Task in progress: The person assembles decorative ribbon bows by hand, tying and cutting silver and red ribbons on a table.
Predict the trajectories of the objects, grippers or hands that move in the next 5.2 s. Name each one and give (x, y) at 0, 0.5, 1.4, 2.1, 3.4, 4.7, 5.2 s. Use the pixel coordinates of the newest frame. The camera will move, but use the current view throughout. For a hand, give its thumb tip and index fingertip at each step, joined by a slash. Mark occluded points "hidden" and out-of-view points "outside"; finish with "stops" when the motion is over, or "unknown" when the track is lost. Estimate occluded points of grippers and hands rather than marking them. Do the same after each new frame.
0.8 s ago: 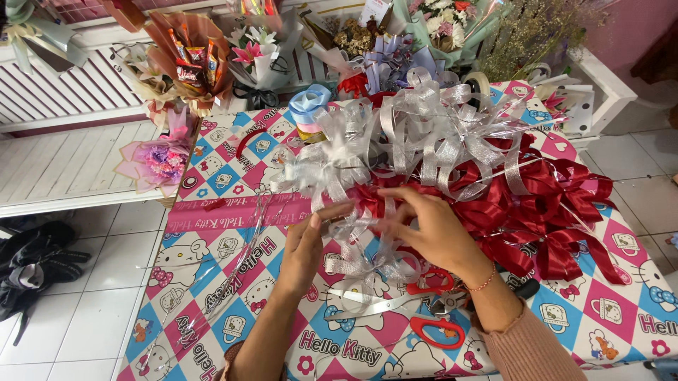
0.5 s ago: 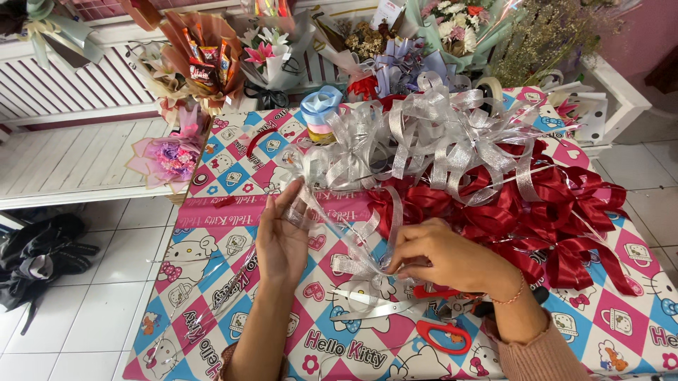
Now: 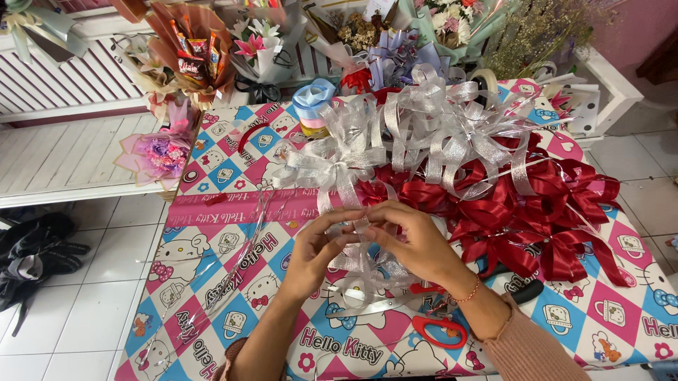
red-handled scissors: (413, 308) (413, 308) (413, 308) (413, 308) (413, 308) (412, 325) (481, 285)
large silver ribbon bow: (366, 259) (372, 254) (394, 182) (377, 136) (407, 117) stops
medium silver ribbon bow: (339, 164) (339, 164) (339, 164) (339, 164) (339, 164) (330, 177) (339, 188)
left hand: (348, 238)/(360, 209) (343, 240)/(362, 211) (377, 266)/(406, 265) (350, 235)/(383, 237) (313, 219)/(326, 199) (347, 241)/(337, 201) (368, 271)/(370, 228)
right hand: (365, 231)/(359, 222) (385, 207)/(370, 210) (417, 155)/(370, 150) (405, 93)/(371, 98) (370, 316)/(361, 301) (444, 339)/(416, 300) (486, 312)/(474, 286)

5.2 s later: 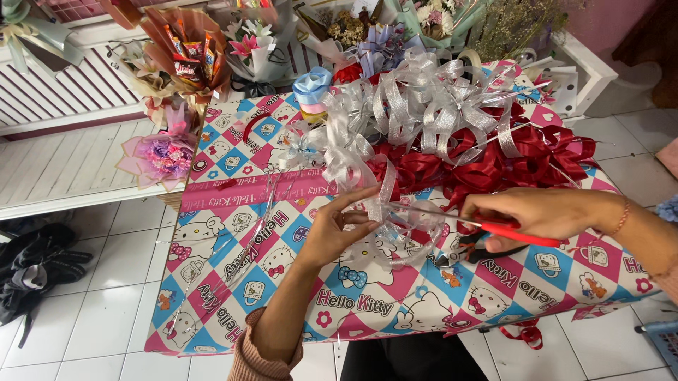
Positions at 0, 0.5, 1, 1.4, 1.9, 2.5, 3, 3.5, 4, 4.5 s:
red-handled scissors: (477, 223) (446, 230) (442, 253) (420, 249) (416, 254) (398, 250) stops
medium silver ribbon bow: (345, 157) (355, 162) (346, 125) stops
small silver ribbon bow: (299, 148) (299, 148) (300, 147) (291, 104) (284, 146) (294, 145) stops
long silver ribbon strip: hidden hidden hidden hidden (424, 209) (414, 208) (402, 158) (319, 190) (360, 117) (379, 90)
left hand: (376, 226)/(376, 188) (378, 242)/(385, 198) (324, 246)/(314, 155) (280, 67)/(276, 27) (294, 124)/(267, 110) (396, 231)/(392, 195) (384, 194)/(373, 163) (307, 164)/(312, 144) (244, 159)/(259, 152) (217, 166)/(230, 153)
right hand: (483, 248)/(471, 234) (456, 253)/(435, 235) (440, 281)/(427, 233) (436, 271)/(411, 241) (430, 281)/(408, 246) (415, 219)/(413, 192) (417, 129)/(396, 115) (339, 164)/(324, 150) (442, 89)/(415, 71) (515, 37)/(508, 16)

